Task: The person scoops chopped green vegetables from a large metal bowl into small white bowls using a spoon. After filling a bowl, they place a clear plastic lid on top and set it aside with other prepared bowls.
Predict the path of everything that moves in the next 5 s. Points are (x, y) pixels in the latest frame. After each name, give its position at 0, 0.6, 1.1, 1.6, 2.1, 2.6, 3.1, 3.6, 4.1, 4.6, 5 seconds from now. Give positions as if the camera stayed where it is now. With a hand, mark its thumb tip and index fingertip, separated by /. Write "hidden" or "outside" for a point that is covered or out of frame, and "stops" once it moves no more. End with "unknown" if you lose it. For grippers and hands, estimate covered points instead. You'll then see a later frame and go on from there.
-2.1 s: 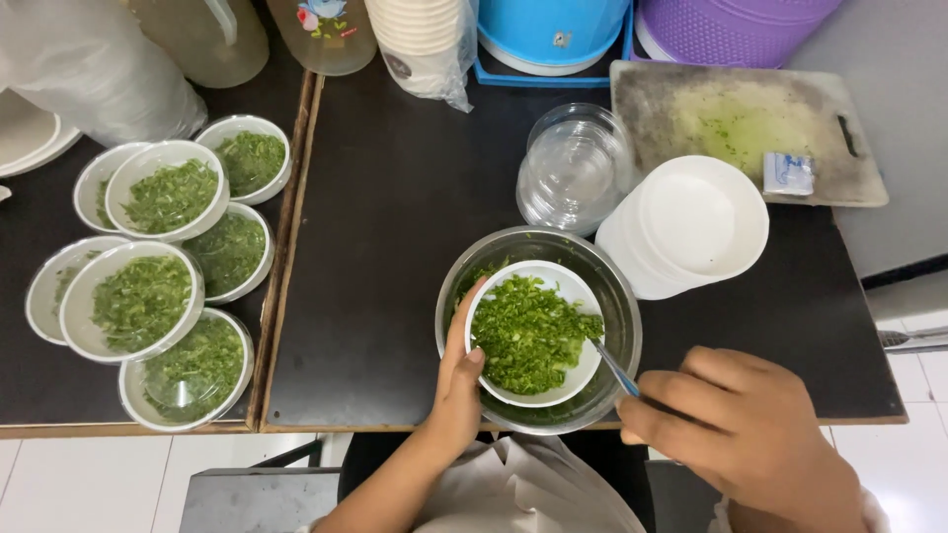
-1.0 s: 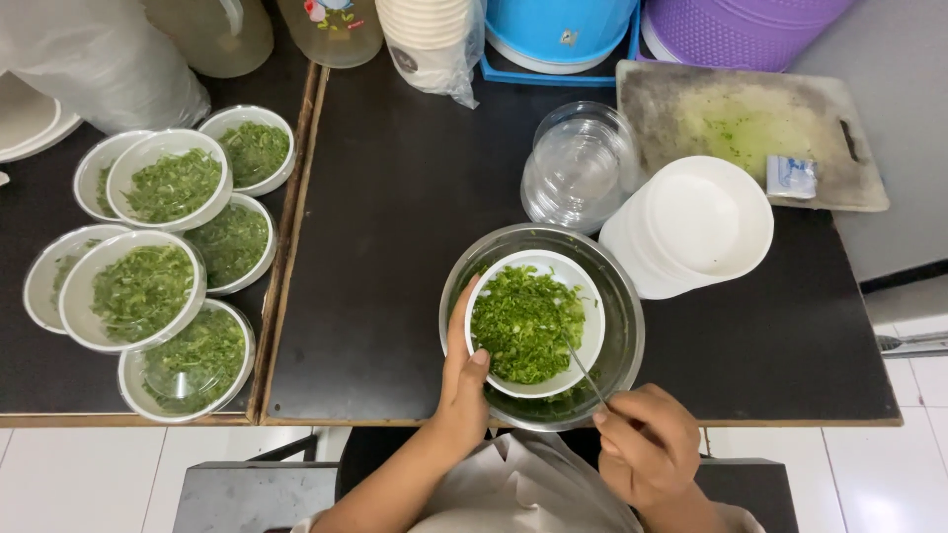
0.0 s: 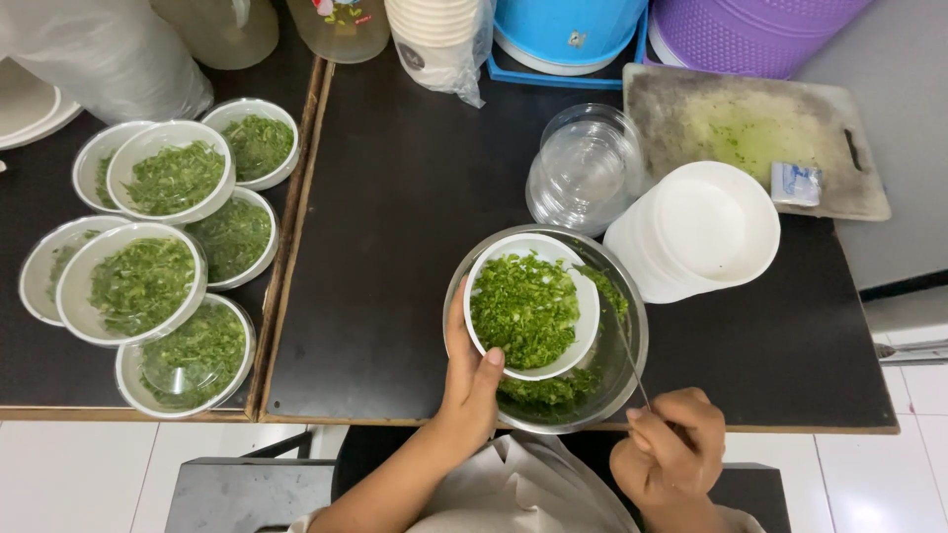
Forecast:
small white bowl of chopped greens: (530, 306) (533, 306) (544, 318) (549, 337) (552, 345) (554, 345) (555, 342) (552, 340) (552, 344) (550, 339) (547, 333)
metal spoon: (630, 360) (597, 345) (604, 368) (606, 374) (600, 379) (610, 386) (611, 381) (645, 383) (612, 398) (627, 377) (663, 382)
left hand: (493, 351)/(466, 282) (504, 353)/(470, 282) (495, 348)/(482, 280) (486, 344)/(495, 279) (487, 345)/(502, 281) (491, 344)/(503, 282) (491, 341)/(502, 280) (487, 341)/(500, 278) (488, 339)/(503, 282) (487, 341)/(500, 280) (484, 343)/(492, 282)
right hand: (657, 417)/(635, 412) (609, 382)/(589, 381) (650, 434)/(628, 417) (655, 415)/(635, 402) (635, 430)/(623, 417) (675, 425)/(649, 414) (662, 419)/(642, 405) (732, 422)/(701, 414) (681, 429)/(653, 419) (695, 415)/(672, 409) (735, 432)/(704, 419)

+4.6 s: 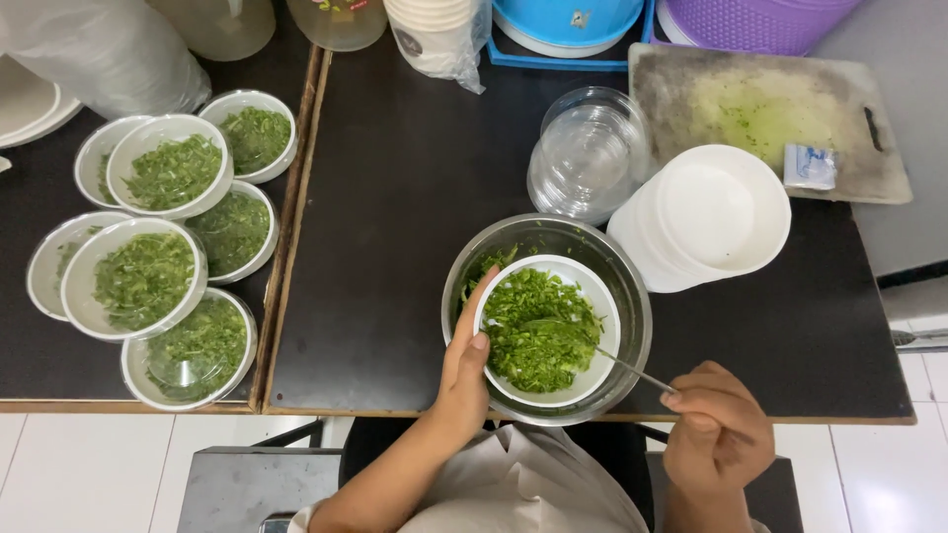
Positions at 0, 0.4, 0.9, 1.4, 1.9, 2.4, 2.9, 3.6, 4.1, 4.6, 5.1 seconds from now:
small white bowl of chopped greens: (547, 330) (545, 324) (544, 321) (542, 319) (542, 318) (541, 319) (544, 329) (545, 332) (545, 335) (534, 306) (520, 306)
metal spoon: (628, 367) (666, 373) (659, 354) (647, 365) (628, 343) (612, 401) (586, 369) (632, 377) (622, 379) (683, 351) (736, 339)
left hand: (482, 333)/(497, 269) (478, 335)/(489, 271) (477, 339)/(487, 274) (476, 338)/(483, 274) (476, 338)/(485, 273) (476, 335)/(485, 271) (478, 338)/(490, 274) (476, 337)/(492, 274) (479, 338)/(494, 274) (473, 327)/(470, 261) (453, 311)/(464, 264)
right hand: (697, 406)/(674, 400) (739, 424)/(707, 410) (718, 405)/(693, 391) (720, 423)/(694, 406) (681, 397)/(661, 384) (691, 452)/(664, 440) (632, 434)/(619, 414) (685, 446)/(673, 434) (667, 444)/(653, 429) (754, 406)/(728, 385) (848, 364)/(797, 366)

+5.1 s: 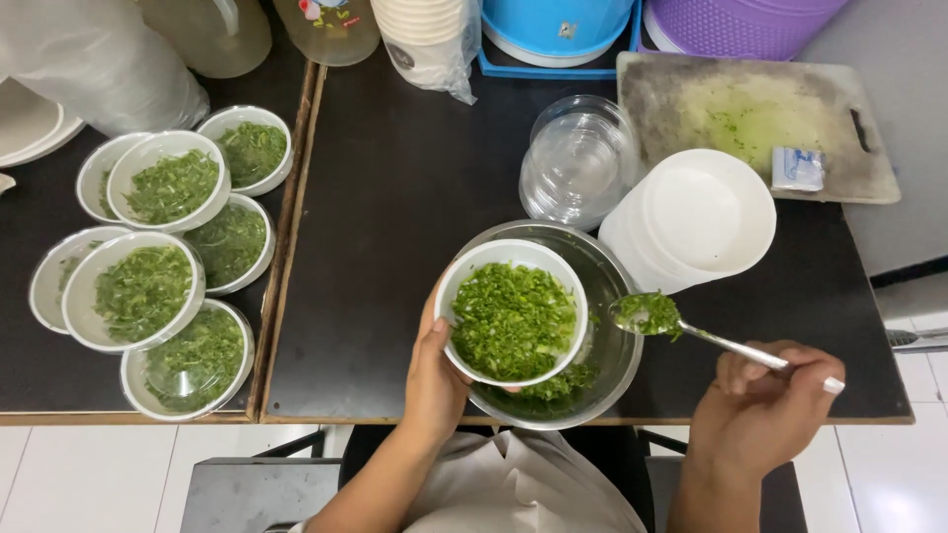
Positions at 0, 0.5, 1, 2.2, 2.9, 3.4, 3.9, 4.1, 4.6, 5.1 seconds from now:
small white bowl of chopped greens: (511, 312) (504, 310) (485, 288) (475, 295) (477, 296) (494, 306) (527, 333) (536, 344) stops
metal spoon: (717, 341) (638, 338) (658, 341) stops
clear plastic lid: (584, 147) (584, 147) (584, 147) (582, 144) (595, 100) (675, 172) (596, 328) (570, 339) (543, 347) (540, 348)
left hand: (444, 318)/(456, 272) (441, 325)/(445, 266) (440, 319)/(421, 262) (424, 323)/(408, 265) (425, 323)/(412, 266) (433, 325)/(430, 265) (458, 332)/(473, 276) (465, 335)/(489, 285) (471, 339)/(501, 285) (473, 335)/(497, 288)
right hand: (833, 364)/(786, 367) (686, 329)/(685, 318) (712, 327)/(719, 318) (578, 203)/(566, 181) (616, 161)/(625, 161) (734, 213)/(760, 176) (668, 316)/(656, 276) (627, 327)/(612, 292) (604, 333)/(599, 294) (596, 339)/(589, 297)

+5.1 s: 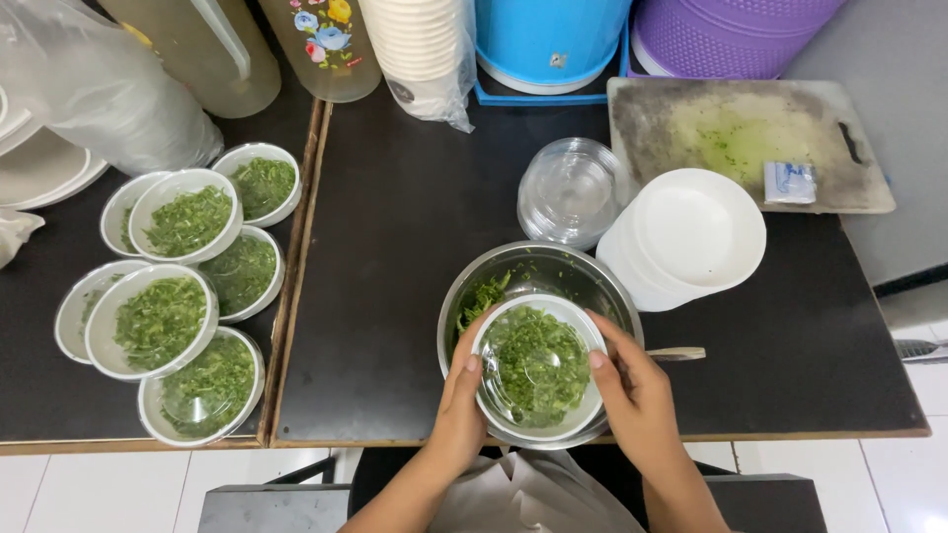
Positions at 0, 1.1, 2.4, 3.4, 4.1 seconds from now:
small white bowl of chopped greens: (539, 367) (540, 368) (541, 349) (554, 366) (550, 351)
clear plastic lid: (541, 367) (540, 368) (541, 348) (554, 364) (550, 350)
left hand: (474, 356)/(498, 309) (474, 350)/(488, 307) (524, 397)/(480, 301) (508, 375)/(495, 295) (526, 400)/(490, 301)
right hand: (596, 357)/(588, 316) (601, 359)/(592, 322) (574, 408)/(593, 356) (601, 389)/(597, 343) (609, 395)/(593, 342)

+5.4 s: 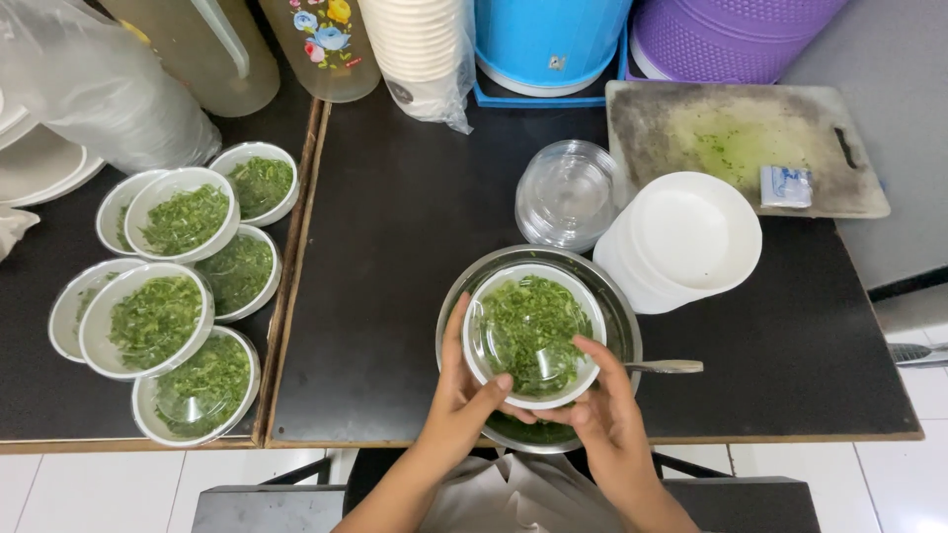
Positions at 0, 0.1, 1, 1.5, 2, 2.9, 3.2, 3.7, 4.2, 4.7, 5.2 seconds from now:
small white bowl of chopped greens: (533, 336) (533, 337) (555, 401) (548, 424) (553, 361) (548, 390) (551, 402) (539, 363) (549, 417) (560, 373) (545, 385)
clear plastic lid: (533, 335) (533, 336) (555, 401) (548, 424) (553, 360) (548, 390) (551, 402) (539, 361) (549, 417) (560, 372) (545, 383)
left hand: (511, 377)/(465, 297) (509, 376)/(466, 297) (505, 400)/(521, 325) (499, 383)/(533, 335) (506, 392)/(500, 314) (492, 393)/(508, 329) (494, 378)/(497, 339) (496, 374)/(490, 313) (491, 407)/(504, 344) (497, 387)/(505, 320) (492, 379)/(502, 321)
right hand: (576, 404)/(574, 342) (582, 401)/(574, 342) (622, 382)/(594, 335) (604, 379)/(582, 348) (613, 369)/(609, 320) (616, 380)/(595, 345) (613, 386)/(592, 349) (592, 391)/(604, 342) (623, 402)/(590, 362) (620, 396)/(624, 353) (611, 399)/(605, 360)

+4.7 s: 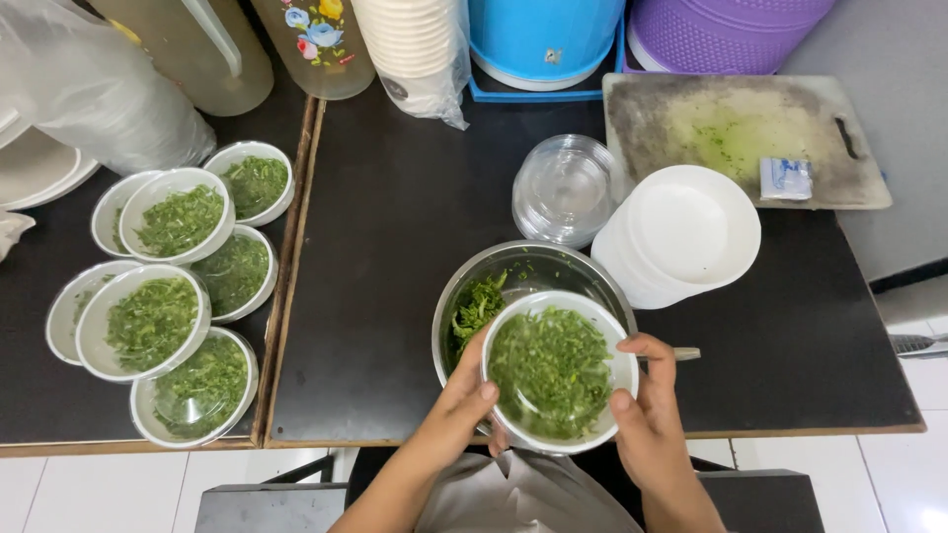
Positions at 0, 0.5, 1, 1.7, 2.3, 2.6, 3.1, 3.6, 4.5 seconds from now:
small white bowl of chopped greens: (560, 372) (545, 383) (551, 439) (553, 369) (547, 445) (539, 462) (533, 407) (473, 422) (239, 388)
clear plastic lid: (560, 370) (545, 382) (551, 439) (553, 368) (547, 445) (539, 462) (533, 407) (473, 421) (237, 387)
left hand: (496, 387)/(503, 319) (491, 378)/(501, 320) (499, 404)/(536, 356) (504, 385)/(500, 312) (501, 405)/(537, 364) (496, 416)/(538, 374) (467, 450)/(467, 337) (390, 488)/(396, 363) (213, 464)/(167, 390)
right hand: (620, 394)/(625, 350) (611, 397)/(605, 357) (632, 410)/(583, 378) (616, 395)/(617, 351) (633, 419)/(576, 379) (605, 422)/(547, 381) (601, 400)/(590, 343) (598, 435)/(586, 346) (577, 382)/(563, 318)

